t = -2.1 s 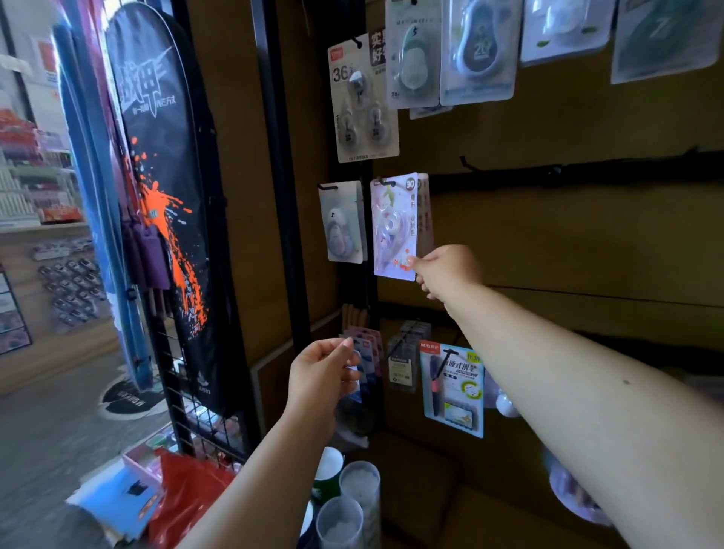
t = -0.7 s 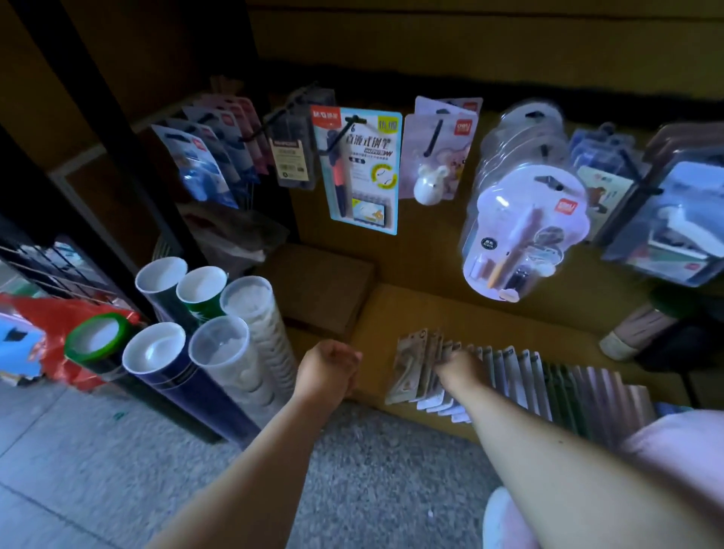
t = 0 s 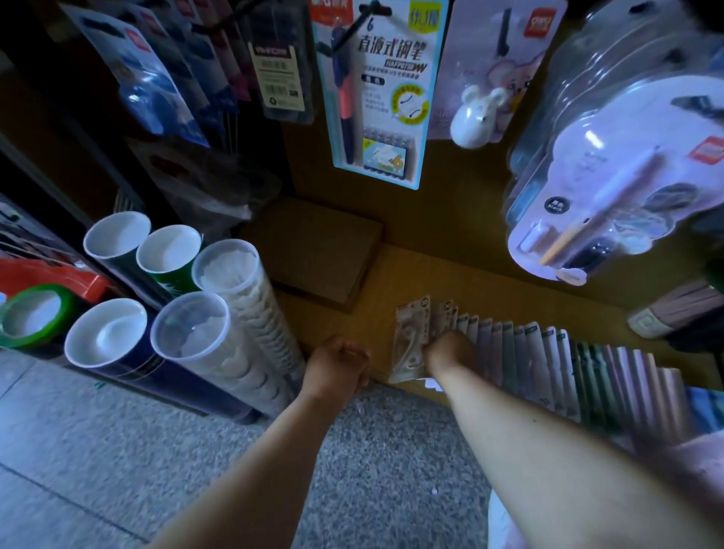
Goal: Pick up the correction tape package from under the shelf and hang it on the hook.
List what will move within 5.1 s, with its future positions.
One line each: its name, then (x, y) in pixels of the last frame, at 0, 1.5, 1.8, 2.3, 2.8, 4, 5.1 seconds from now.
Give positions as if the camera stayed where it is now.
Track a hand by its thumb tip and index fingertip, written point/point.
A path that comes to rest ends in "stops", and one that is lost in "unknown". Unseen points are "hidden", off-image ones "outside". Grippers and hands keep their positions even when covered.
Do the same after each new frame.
cream cartoon correction tape package: (408, 340) (353, 347) (356, 341) (342, 310) (290, 270) outside hidden
cream cartoon correction tape package: (439, 319) (427, 316) (409, 309) (398, 310) (385, 279) hidden hidden
left hand: (360, 359)/(366, 358) (369, 335)/(346, 334) (357, 340)/(346, 333) (371, 310)/(354, 300) (326, 285)/(300, 258) unknown
right hand: (431, 344)/(436, 349) (443, 328)/(444, 340) (434, 325)/(432, 328) (430, 327)/(434, 347) (392, 275)/(394, 270) unknown

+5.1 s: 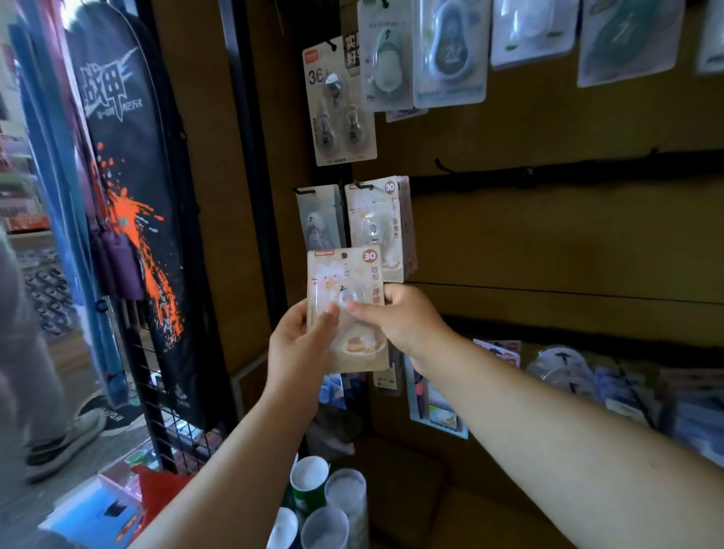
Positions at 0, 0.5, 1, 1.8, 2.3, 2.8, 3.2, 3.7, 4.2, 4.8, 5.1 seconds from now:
cream cartoon correction tape package: (347, 309) (351, 229) (368, 229) (372, 238) stops
left hand: (334, 303)/(336, 297) (320, 303)/(337, 305) (324, 319)/(343, 322) (386, 375)/(401, 387) (462, 461)/(472, 471) (478, 511)/(484, 522) outside outside outside outside outside
right hand: (344, 308)/(348, 300) (348, 222)/(359, 221) (361, 221)/(381, 228) (425, 345)/(431, 368) (538, 534)/outside outside outside outside outside outside outside

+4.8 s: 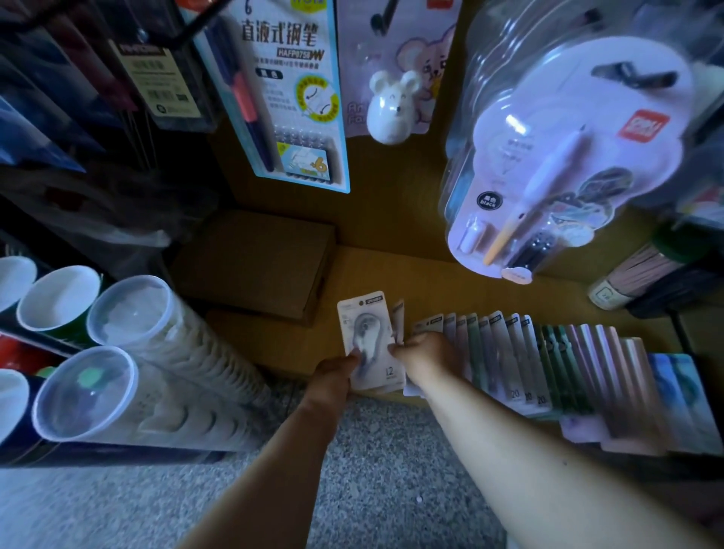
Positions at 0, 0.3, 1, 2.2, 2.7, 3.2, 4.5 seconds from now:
blue correction tape on white card: (368, 340) (359, 354) (350, 358) (339, 348) (319, 333) (246, 307) hidden
pink correction tape on white card: (397, 326) (387, 351) (383, 357) (386, 323) (374, 296) (344, 232) hidden
orange correction tape on white card: (428, 327) (428, 327) (423, 357) (379, 377) (372, 355) (343, 329) hidden
left hand: (360, 351)/(363, 356) (363, 356)/(369, 343) (355, 362)/(359, 346) (366, 369)/(368, 351) (356, 357)/(369, 342) (314, 345)/(331, 308) unknown
right hand: (386, 341)/(394, 362) (378, 346)/(395, 361) (443, 329)/(450, 340) (397, 352)/(405, 370) (401, 341)/(410, 342) (374, 352)/(373, 365) unknown

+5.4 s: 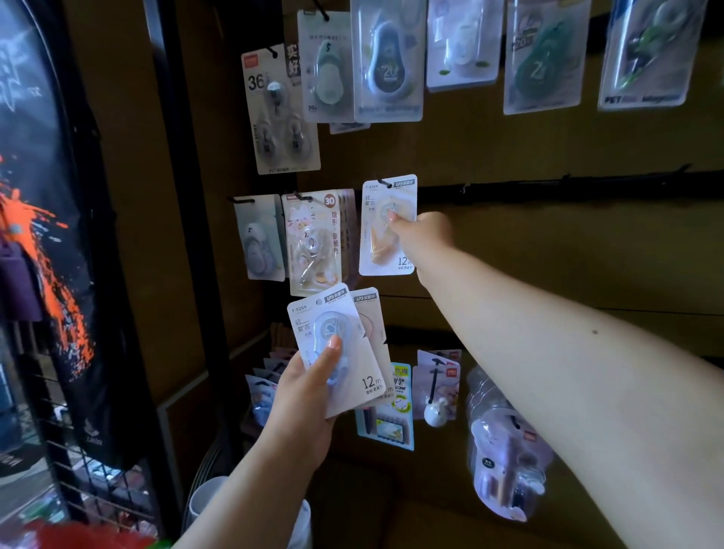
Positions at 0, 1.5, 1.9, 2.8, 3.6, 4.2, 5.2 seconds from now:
blue correction tape on white card: (336, 350) (337, 341) (327, 343) (360, 333) (376, 218) (389, 226) (390, 226)
pink correction tape on white card: (372, 334) (376, 217) (371, 222) (398, 226) (398, 226) hidden hidden
orange correction tape on white card: (388, 225) (414, 191) (414, 191) hidden hidden hidden hidden
left hand: (341, 339)/(347, 330) (338, 331)/(344, 325) (328, 334)/(338, 326) (353, 322)/(367, 316) (359, 325)/(372, 335) (354, 344)/(362, 349) (430, 505)/(435, 514)
right hand: (385, 211)/(394, 230) (378, 202)/(376, 222) (372, 207)/(372, 221) (360, 321)/(369, 336) (378, 218)/(379, 221) (389, 223)/(402, 230) (468, 531)/outside

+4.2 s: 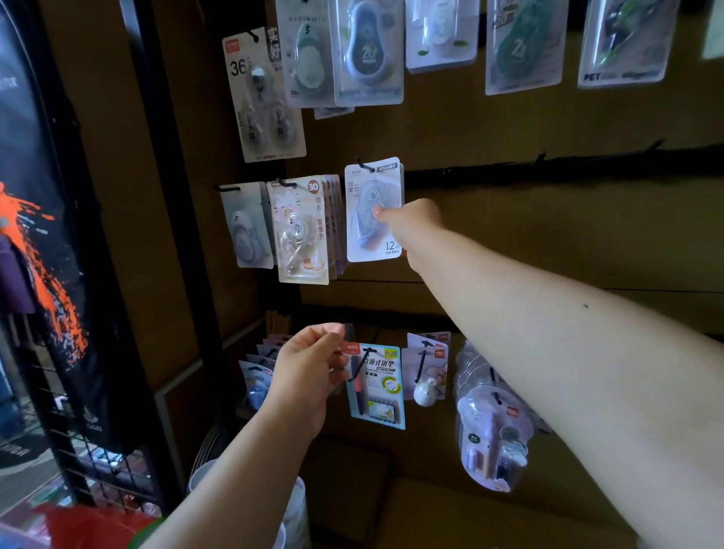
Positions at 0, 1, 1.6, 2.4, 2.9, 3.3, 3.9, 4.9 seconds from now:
left hand: (339, 326)/(346, 331) (416, 478)/(421, 486) outside outside outside outside outside outside
right hand: (372, 207)/(387, 214) (451, 501)/(459, 521) outside outside outside outside outside outside

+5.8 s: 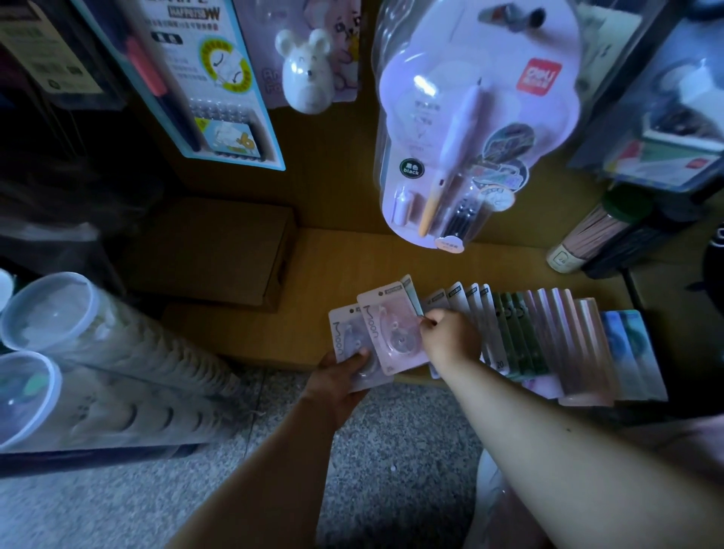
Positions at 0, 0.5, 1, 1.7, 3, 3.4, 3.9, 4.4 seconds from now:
gray-lilac correction tape package: (353, 343) (330, 324) (278, 341) (316, 332) (313, 341) (298, 338) (256, 351) outside
pink correction tape package: (395, 327) (373, 325) (332, 338) hidden hidden hidden hidden hidden
mint green correction tape package: (412, 294) (396, 286) (414, 309) (367, 340) (357, 354) (353, 359) (304, 417) (96, 458)
lavender correction tape package: (436, 301) (436, 301) (436, 301) (436, 301) (434, 322) (397, 302) (367, 343) (314, 300)
left hand: (370, 352)/(361, 337) (363, 327)/(366, 322) (320, 351)/(309, 347) (377, 345)/(371, 325) (361, 356)/(349, 345) (361, 355)/(340, 342) (342, 389)/(333, 345) (206, 390)/(220, 281)
right hand: (422, 318)/(419, 324) (407, 308)/(404, 308) (444, 288)/(434, 301) (398, 315)/(390, 308) (426, 327)/(450, 343) (405, 311)/(414, 328) (371, 358)/(371, 355) (313, 356)/(305, 343)

